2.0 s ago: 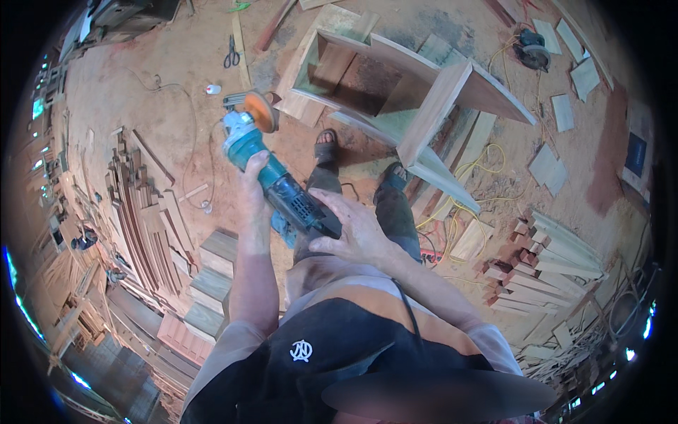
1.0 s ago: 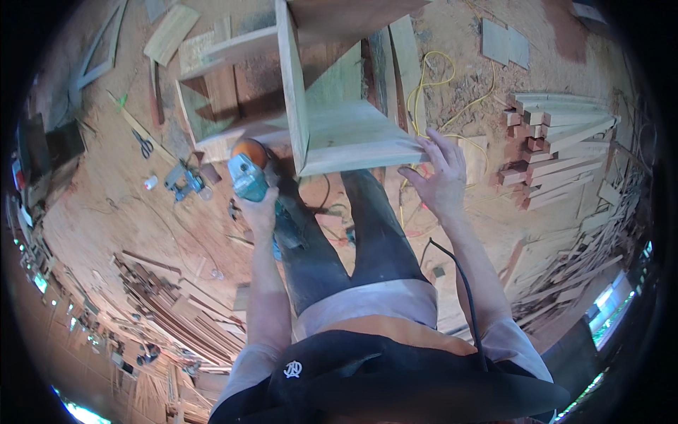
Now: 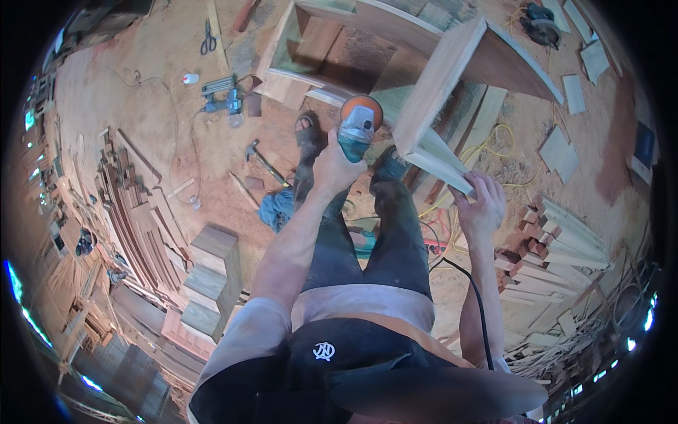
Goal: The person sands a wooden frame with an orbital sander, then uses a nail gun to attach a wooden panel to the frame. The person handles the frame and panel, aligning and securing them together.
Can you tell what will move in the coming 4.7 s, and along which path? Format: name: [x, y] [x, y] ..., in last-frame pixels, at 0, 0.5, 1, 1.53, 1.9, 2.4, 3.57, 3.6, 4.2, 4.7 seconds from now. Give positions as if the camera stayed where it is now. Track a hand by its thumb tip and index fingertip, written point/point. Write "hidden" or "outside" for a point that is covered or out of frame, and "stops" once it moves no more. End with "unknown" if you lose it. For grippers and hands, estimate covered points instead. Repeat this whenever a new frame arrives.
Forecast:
teal angle grinder with orange sanding disc: [355, 138] [277, 137] [252, 156] [263, 149] [257, 148] [255, 122] stops
wooden frame with stepped side panels: [411, 79] [396, 87] [396, 87] [396, 87] [396, 87] [401, 98] [396, 98] [396, 96] [392, 100] [396, 90]
left hand: [358, 160]/[329, 131] [288, 134]/[276, 127] [230, 141]/[249, 135] [260, 135]/[265, 138] [258, 137]/[263, 143] [455, 10]/outside [307, 94]/[312, 98] [309, 95]/[313, 97] [311, 104]/[310, 100] [301, 77]/[303, 71]
right hand: [454, 188]/[468, 175] [297, 213]/[313, 155] [270, 185]/[275, 153] [377, 205]/[390, 198] [426, 222]/[429, 219] [482, 222]/[483, 207] [583, 97]/[551, 75] [581, 89]/[548, 67] [585, 92]/[559, 71] [578, 79]/[548, 57]

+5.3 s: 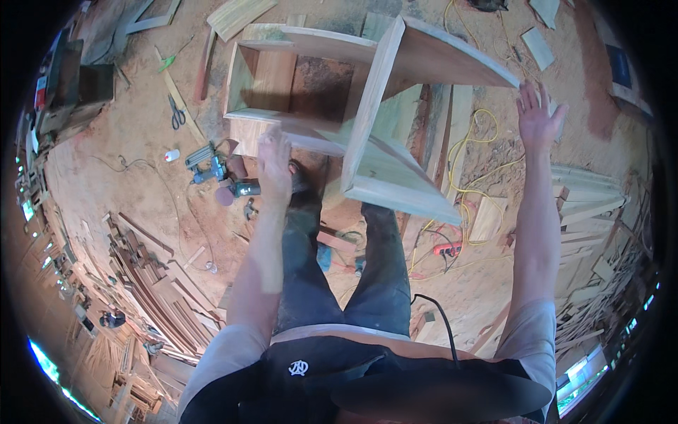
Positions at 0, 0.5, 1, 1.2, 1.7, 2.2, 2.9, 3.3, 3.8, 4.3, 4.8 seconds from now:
teal angle grinder with orange sanding disc: [242, 189] [242, 189] [242, 189] [242, 189] [258, 195] [233, 214] [244, 202] [254, 117] [283, 75] [346, 68] [346, 69]
wooden frame with stepped side panels: [360, 111] [357, 115] [370, 111] [366, 109] [366, 109] [366, 109] [366, 109] [366, 109] [364, 125] [369, 128] [369, 129]
left hand: [261, 137]/[269, 124] [298, 136]/[318, 120] [318, 137]/[336, 122] [308, 161]/[317, 149] [260, 190]/[265, 196] [238, 215]/[249, 209] [243, 207]/[252, 178] [280, 131]/[241, 113] [301, 87]/[262, 67] [352, 91]/[322, 51] [349, 97]/[322, 56]
right hand: [557, 93]/[532, 74] [522, 39]/[483, 29] [527, 51]/[503, 45] [539, 116]/[534, 111] [363, 277]/[369, 270] [268, 250]/[250, 218] [289, 271]/[295, 211] [306, 232]/[332, 174] [350, 188]/[383, 147] stops

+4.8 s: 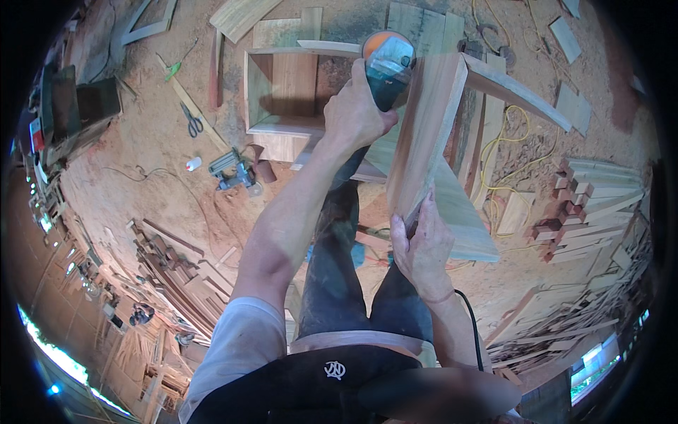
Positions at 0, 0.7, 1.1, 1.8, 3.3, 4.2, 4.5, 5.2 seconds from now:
teal angle grinder with orange sanding disc: [386, 85] [275, 87] [355, 94] [382, 79] [366, 195] [287, 185] [360, 200] [255, 141]
wooden frame with stepped side panels: [405, 138] [402, 135] [402, 131] [408, 130] [415, 94] [407, 97] [410, 96] [405, 105]
left hand: [390, 116]/[355, 66] [301, 92]/[257, 83] [363, 118]/[321, 86] [389, 108]/[353, 60] [375, 218]/[341, 182] [307, 194]/[271, 183] [369, 224]/[337, 193] [264, 144]/[237, 140]
right hand: [395, 220]/[432, 179] [402, 219]/[435, 181] [405, 217]/[437, 180] [404, 214]/[435, 178] [425, 183]/[438, 148] [426, 179]/[436, 146] [425, 179]/[437, 142] [456, 208]/[478, 178]

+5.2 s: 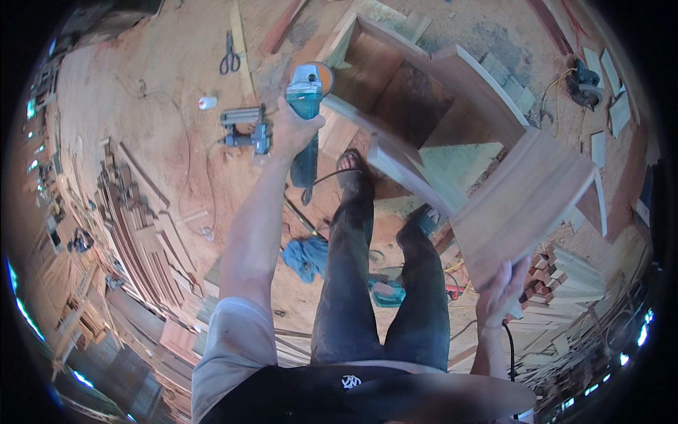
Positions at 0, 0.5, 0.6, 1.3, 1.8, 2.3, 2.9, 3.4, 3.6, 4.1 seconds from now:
teal angle grinder with orange sanding disc: [305, 108] [346, 46] [363, 54] [379, 66] [352, 48] [399, 71] [383, 66] [332, 43] [328, 39] [363, 48]
left hand: [320, 117]/[287, 97] [361, 58]/[334, 36] [372, 70]/[348, 44] [381, 80]/[360, 50] [367, 60]/[340, 38] [405, 88]/[383, 52] [387, 83]/[367, 47] [346, 51]/[315, 36] [348, 46]/[317, 35] [376, 63]/[349, 39]
right hand: [507, 265]/[525, 245] [511, 300]/[529, 285] [511, 299]/[528, 284] [511, 299]/[526, 282] [511, 299]/[526, 282] [511, 297]/[527, 282] [510, 298]/[525, 280] [514, 295]/[529, 279] [510, 295]/[525, 278] [515, 294]/[531, 279]

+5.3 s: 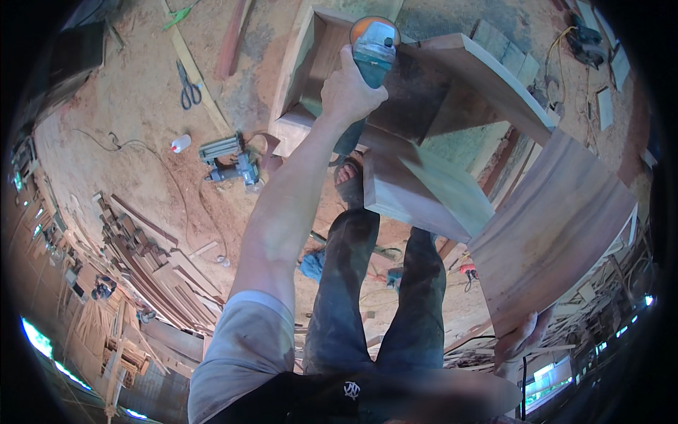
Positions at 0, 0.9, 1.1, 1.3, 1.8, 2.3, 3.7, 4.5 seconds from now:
teal angle grinder with orange sanding disc: [371, 70] [300, 47] [295, 68] [287, 85] [281, 140] [303, 154] [276, 110] [343, 161]
left hand: [383, 92]/[349, 50] [318, 60]/[279, 36] [308, 81]/[276, 56] [303, 99]/[270, 73] [297, 151]/[260, 126] [316, 172]/[282, 144] [290, 125]/[253, 96] [346, 184]/[323, 142]
right hand: [534, 315]/[553, 290] [540, 311]/[554, 285] [543, 309]/[557, 281] [545, 307]/[560, 279] [549, 300]/[568, 272] [552, 298]/[569, 267] [547, 302]/[563, 275] [545, 301]/[563, 271]

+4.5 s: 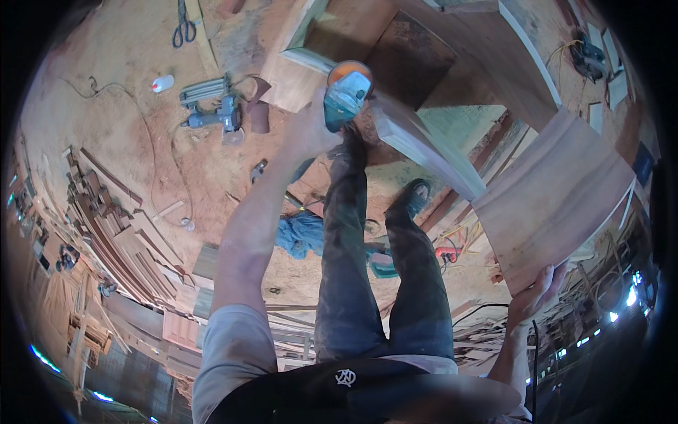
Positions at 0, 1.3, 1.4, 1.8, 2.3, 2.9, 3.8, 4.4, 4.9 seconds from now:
teal angle grinder with orange sanding disc: [341, 108] [273, 98] [251, 94] [303, 7] [375, 9] [404, 34] [228, 170] [208, 103] [205, 14]
left hand: [340, 133]/[323, 86] [283, 118]/[256, 82] [267, 106]/[235, 80] [318, 22]/outside [382, 28]/outside [408, 58]/[384, 13] [240, 168]/[228, 143] [225, 112]/[211, 81] [217, 20]/[210, 17]
right hand: [550, 267]/[562, 242] [550, 268]/[559, 245] [551, 269]/[560, 247] [539, 277]/[552, 258] [536, 278]/[546, 255] [535, 274]/[549, 248] [294, 270]/[289, 222] [205, 232]/[245, 162] [408, 163]/[451, 140]

